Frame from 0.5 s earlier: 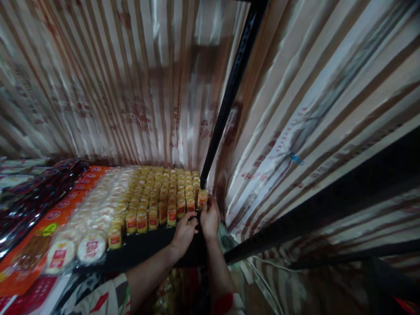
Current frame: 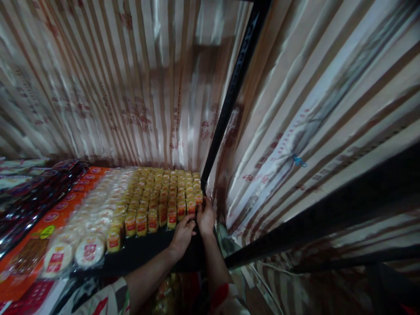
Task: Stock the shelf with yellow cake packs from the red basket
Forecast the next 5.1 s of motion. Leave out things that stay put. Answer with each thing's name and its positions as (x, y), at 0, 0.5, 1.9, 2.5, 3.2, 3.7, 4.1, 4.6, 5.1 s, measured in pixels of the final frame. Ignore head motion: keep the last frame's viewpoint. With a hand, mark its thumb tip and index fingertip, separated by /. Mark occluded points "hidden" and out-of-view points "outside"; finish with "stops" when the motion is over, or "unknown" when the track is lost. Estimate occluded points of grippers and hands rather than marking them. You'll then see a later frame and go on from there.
yellow cake pack: hidden hidden hidden hidden (170, 295) (168, 285) (175, 275) (194, 240) (204, 211)

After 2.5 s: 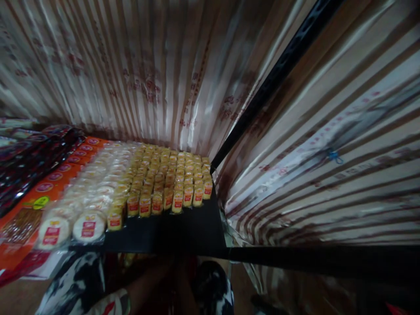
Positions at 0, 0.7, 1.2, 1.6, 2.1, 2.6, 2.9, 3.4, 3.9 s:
yellow cake pack: hidden (166, 279) (166, 278) (176, 270) (201, 235) (213, 200) (212, 197) (208, 192) (206, 192)
right hand: (190, 247)/(190, 241) (174, 275)/(173, 266) (176, 289)/(173, 279) (182, 288)/(182, 272) (201, 245)/(207, 229) (210, 205)/(216, 197) unknown

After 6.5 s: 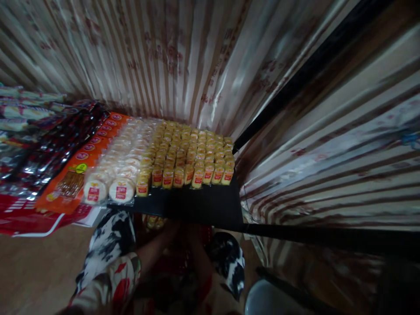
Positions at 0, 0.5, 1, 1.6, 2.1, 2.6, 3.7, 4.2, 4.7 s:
yellow cake pack: hidden hidden (178, 234) (209, 202) (238, 149) (245, 148) hidden hidden (236, 153)
left hand: (183, 218)/(184, 218) (177, 231)/(174, 226) (179, 239)/(174, 226) (208, 198)/(210, 190) (236, 146)/(238, 139) (246, 148)/(250, 143) (243, 147)/(241, 148) (241, 147)/(243, 147) (227, 208)/(239, 208)

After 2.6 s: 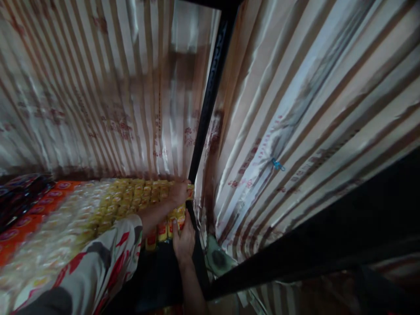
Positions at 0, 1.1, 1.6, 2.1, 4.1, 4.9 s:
left hand: (190, 190)/(192, 185) (189, 189)/(190, 189) (187, 190)/(189, 189) (168, 269)/(181, 264) outside outside
right hand: (177, 221)/(187, 211) (176, 222)/(186, 210) (175, 222)/(189, 211) (185, 223)/(191, 212) outside/(130, 314) outside

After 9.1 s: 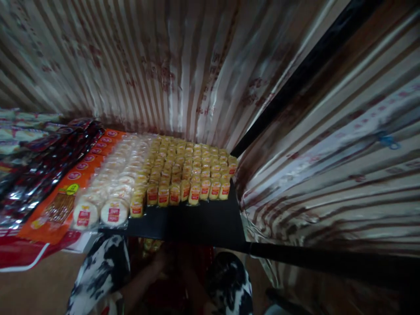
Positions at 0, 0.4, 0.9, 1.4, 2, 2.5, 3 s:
yellow cake pack: hidden hidden (178, 260) (194, 257) (214, 207) (241, 169) (238, 164)

